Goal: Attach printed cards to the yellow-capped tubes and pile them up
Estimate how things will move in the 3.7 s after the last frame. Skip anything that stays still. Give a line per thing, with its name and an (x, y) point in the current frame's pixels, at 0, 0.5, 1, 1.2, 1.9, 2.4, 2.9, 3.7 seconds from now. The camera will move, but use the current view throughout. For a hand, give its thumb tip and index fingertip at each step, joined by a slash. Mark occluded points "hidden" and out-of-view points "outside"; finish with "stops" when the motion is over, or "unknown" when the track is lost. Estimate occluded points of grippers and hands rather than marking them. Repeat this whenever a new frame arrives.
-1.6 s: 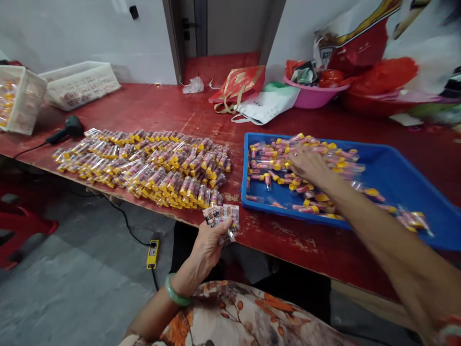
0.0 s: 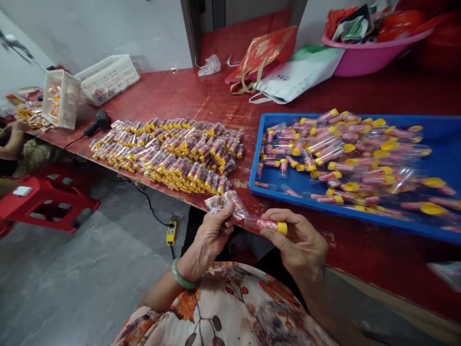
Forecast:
stack of printed card sleeves: (220, 203) (208, 204) (184, 215) (186, 214) (188, 217) (192, 219) (186, 214) (160, 206)
yellow-capped pink tube: (267, 225) (241, 219) (206, 223) (204, 212) (206, 211) (209, 212) (202, 209) hidden
left hand: (235, 204)/(227, 210) (226, 204)/(221, 213) (197, 212)/(200, 220) (200, 212)/(202, 221) (206, 217)/(204, 228) (208, 218)/(207, 229) (202, 215)/(201, 223) (164, 202)/(175, 207)
right hand: (264, 230)/(272, 221) (243, 229)/(250, 223) (218, 236)/(214, 229) (214, 227)/(210, 222) (218, 223)/(213, 221) (220, 227)/(211, 225) (211, 218)/(209, 209) unknown

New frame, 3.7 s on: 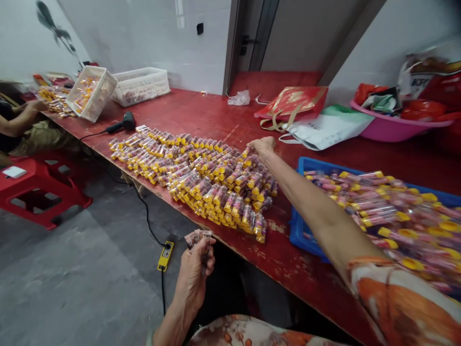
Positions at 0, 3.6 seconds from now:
stack of printed card sleeves: (198, 237) (170, 262)
left hand: (207, 236)/(213, 242) (194, 253)/(185, 261)

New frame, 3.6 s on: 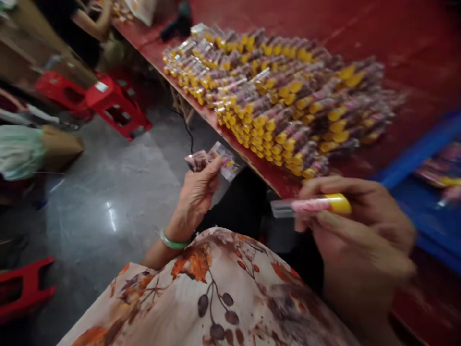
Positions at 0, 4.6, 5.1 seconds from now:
stack of printed card sleeves: (202, 161) (243, 193) (266, 190)
left hand: (227, 158)/(215, 166) (279, 193)/(260, 191) unknown

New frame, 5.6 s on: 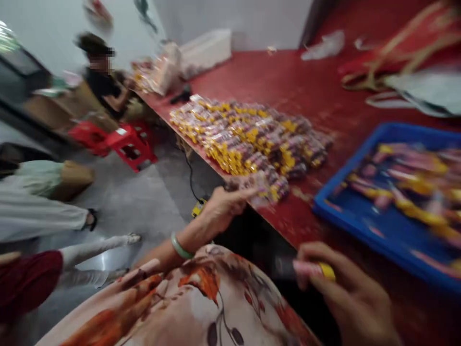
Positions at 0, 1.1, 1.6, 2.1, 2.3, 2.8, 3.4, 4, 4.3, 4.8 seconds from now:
stack of printed card sleeves: (243, 184) hidden hidden hidden hidden outside (441, 292) (412, 262) (400, 248) (376, 236)
yellow-capped pink tube: (306, 269) (369, 271) outside hidden hidden outside outside outside outside (431, 264)
right hand: (312, 270)/(306, 261) (352, 268)/(355, 272) unknown

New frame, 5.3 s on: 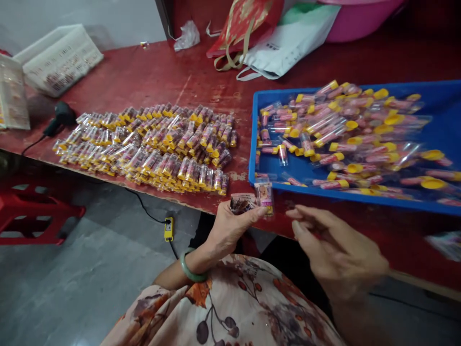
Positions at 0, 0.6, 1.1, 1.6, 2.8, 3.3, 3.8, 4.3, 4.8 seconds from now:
stack of printed card sleeves: (243, 203) (182, 196) (166, 210) (193, 207) (216, 194) (196, 197) (165, 202) (186, 195) (200, 194)
yellow-capped pink tube: (264, 197) (195, 181) hidden hidden hidden hidden hidden hidden hidden
yellow-capped pink tube: hidden hidden hidden hidden (265, 230) (256, 225) (242, 219) (229, 213) (238, 209)
left hand: (270, 209)/(266, 209) (198, 196)/(200, 188) (173, 209)/(180, 206) (206, 207)/(210, 211) (228, 191)/(225, 188) unknown
right hand: (292, 221)/(296, 203) (191, 179)/(192, 166) unknown

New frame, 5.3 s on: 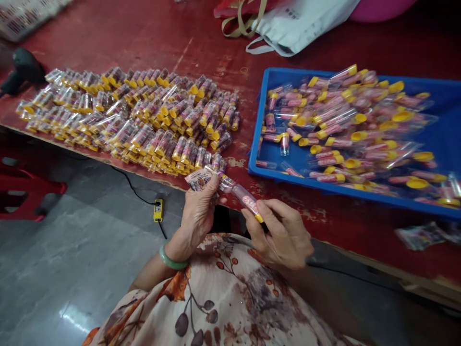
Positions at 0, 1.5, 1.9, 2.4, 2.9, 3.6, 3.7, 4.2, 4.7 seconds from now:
stack of printed card sleeves: (200, 179) (212, 185) (213, 185) (217, 182) (275, 188) (293, 201) (289, 201) (288, 200) (294, 217)
yellow-capped pink tube: (246, 199) (253, 210) (254, 211) (254, 205) (323, 223) (329, 236) (325, 234) (314, 214) (323, 222)
left hand: (221, 176)/(216, 177) (232, 180)/(227, 183) (233, 181)/(229, 184) (243, 184)/(233, 183) (304, 202)/(278, 190) (334, 221)/(299, 211) (330, 222)/(298, 214) (322, 216)/(301, 211) (335, 245)/(314, 236)
right hand: (246, 212)/(245, 209) (256, 225)/(261, 218) (259, 223)/(264, 218) (255, 222)/(267, 215) (311, 238)/(339, 236) (318, 246)/(354, 253) (314, 244)/(346, 251) (321, 243)/(338, 229) (338, 244)/(346, 238)

